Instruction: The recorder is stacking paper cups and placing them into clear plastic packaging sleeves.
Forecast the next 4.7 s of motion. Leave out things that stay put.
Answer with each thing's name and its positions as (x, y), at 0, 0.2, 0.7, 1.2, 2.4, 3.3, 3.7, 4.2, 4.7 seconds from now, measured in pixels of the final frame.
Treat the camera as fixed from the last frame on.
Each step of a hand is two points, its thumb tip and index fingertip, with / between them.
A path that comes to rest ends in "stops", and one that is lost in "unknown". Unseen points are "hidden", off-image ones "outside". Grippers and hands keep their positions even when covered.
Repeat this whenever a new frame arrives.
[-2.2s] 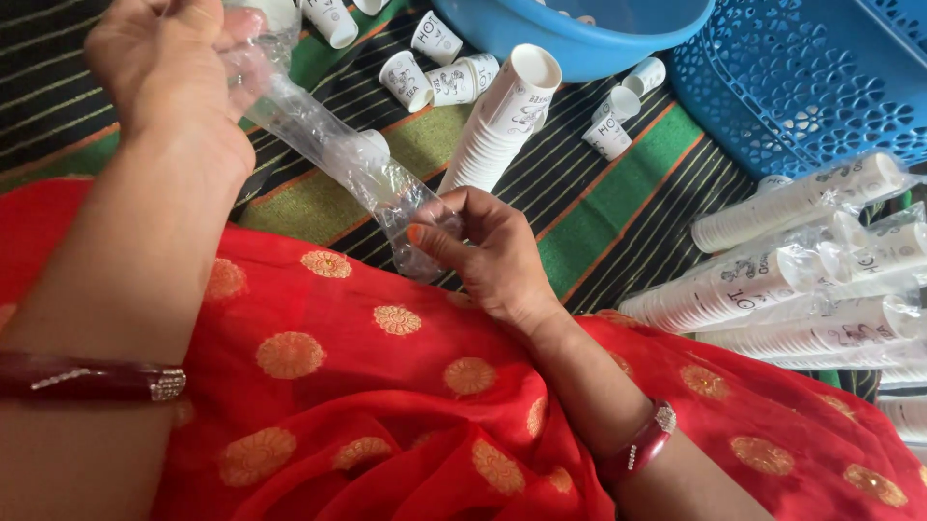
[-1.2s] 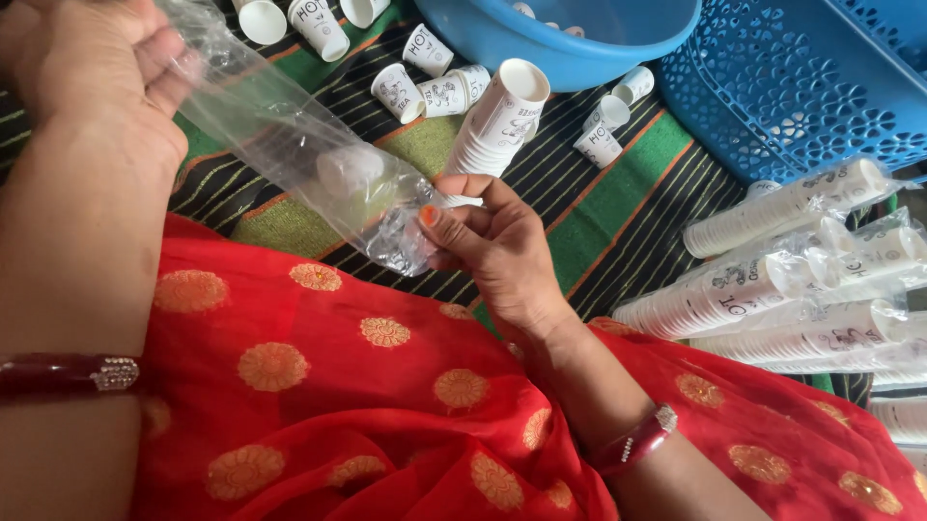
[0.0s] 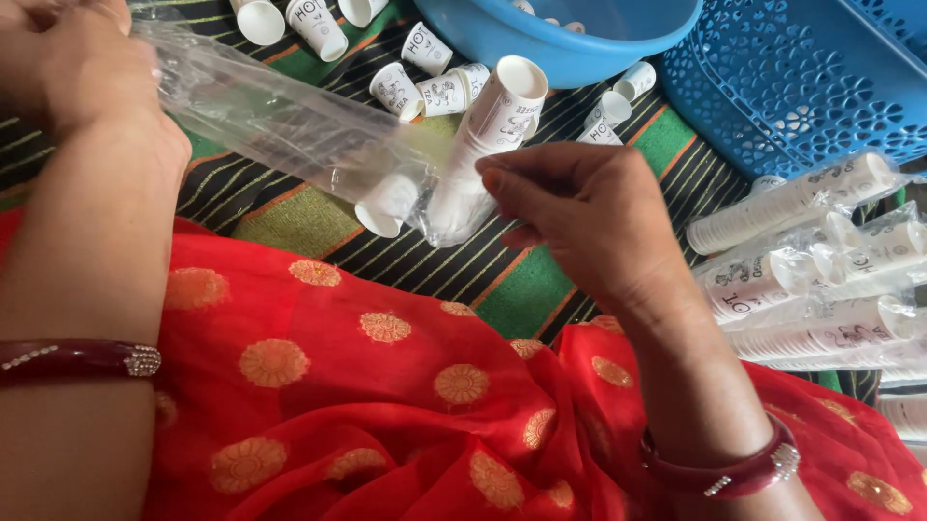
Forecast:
clear plastic sleeve: (297, 130) (359, 128) (534, 69) (592, 114) (678, 302) (685, 286) (649, 318) (648, 331) (701, 267)
left hand: outside/(81, 14) outside/(129, 34) (279, 20)/(272, 16) (338, 19)/(344, 37) (513, 101)/(539, 115) (496, 90)/(491, 95) (502, 94)/(506, 104) (509, 100)/(518, 104) (507, 90)/(511, 104)
right hand: (493, 183)/(484, 168) (559, 156)/(550, 134) (809, 47)/(803, 64) (589, 141)/(644, 66) (475, 222)/(498, 138) (528, 137)/(532, 112) (561, 135)/(534, 145) (588, 121)/(548, 116) (574, 123)/(559, 106)

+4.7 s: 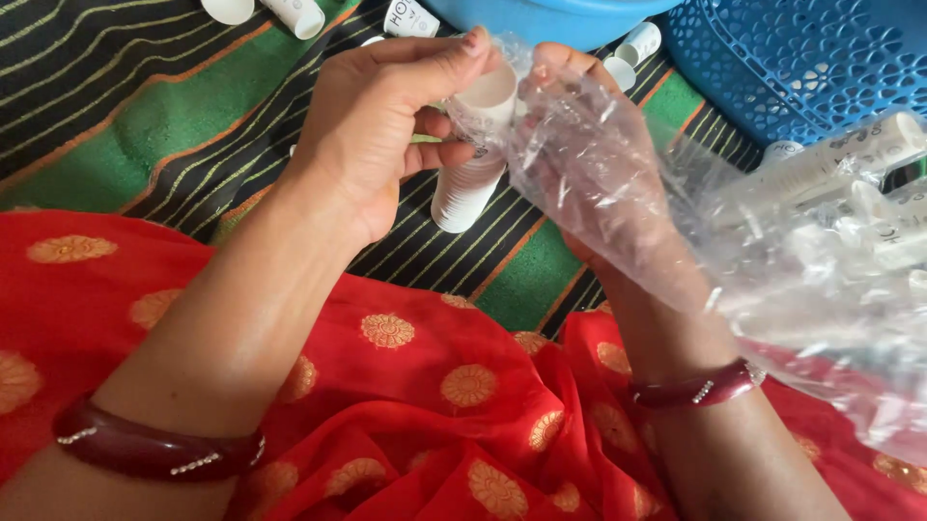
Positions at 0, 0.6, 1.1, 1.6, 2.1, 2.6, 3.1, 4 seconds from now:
clear plastic sleeve: (702, 239) (689, 147) (534, 53) (499, 76) (489, 106) (485, 113) (467, 111) (487, 113)
stack of white paper cups: (474, 149) (474, 149) (474, 149) (474, 149) (474, 149) (474, 149) (502, 133) (525, 135)
left hand: (481, 53)/(489, 70) (435, 66)/(434, 84) (445, 108)/(451, 110) (449, 131)/(449, 128) (425, 154)/(427, 158) (427, 182)/(409, 169) (409, 169)/(393, 173) (466, 219)/(449, 166)
right hand: (560, 87)/(543, 70) (520, 128)/(516, 103) (528, 125)/(510, 112) (516, 144)/(504, 131) (482, 181)/(477, 174) (476, 200)/(480, 191) (480, 210)/(487, 188) (482, 232)/(485, 182)

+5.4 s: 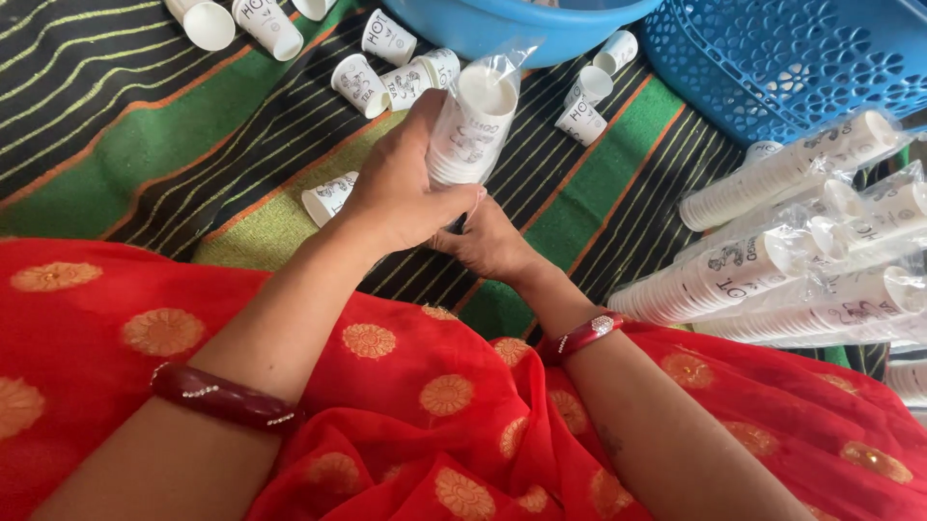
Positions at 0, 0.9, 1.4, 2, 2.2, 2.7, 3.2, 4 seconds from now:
clear plastic sleeve: (472, 130) (467, 130) (377, 96) (437, 139) (445, 158) (483, 134) (468, 170) (463, 173)
stack of white paper cups: (469, 142) (464, 140) (376, 96) (438, 140) (448, 158) (479, 140) (464, 176) (459, 180)
left hand: (478, 189)/(450, 94) (440, 249)/(438, 177) (448, 181)/(442, 159) (503, 158)/(426, 145) (524, 175)/(517, 82) (503, 103)/(487, 103) (501, 66)/(471, 43) (488, 88)/(461, 79)
right hand: (417, 235)/(417, 183) (416, 199)/(429, 149) (445, 185)/(439, 107) (539, 110)/(538, 95) (539, 105)/(543, 95) (555, 82)/(544, 49) (529, 93)/(549, 79) (512, 93)/(539, 66)

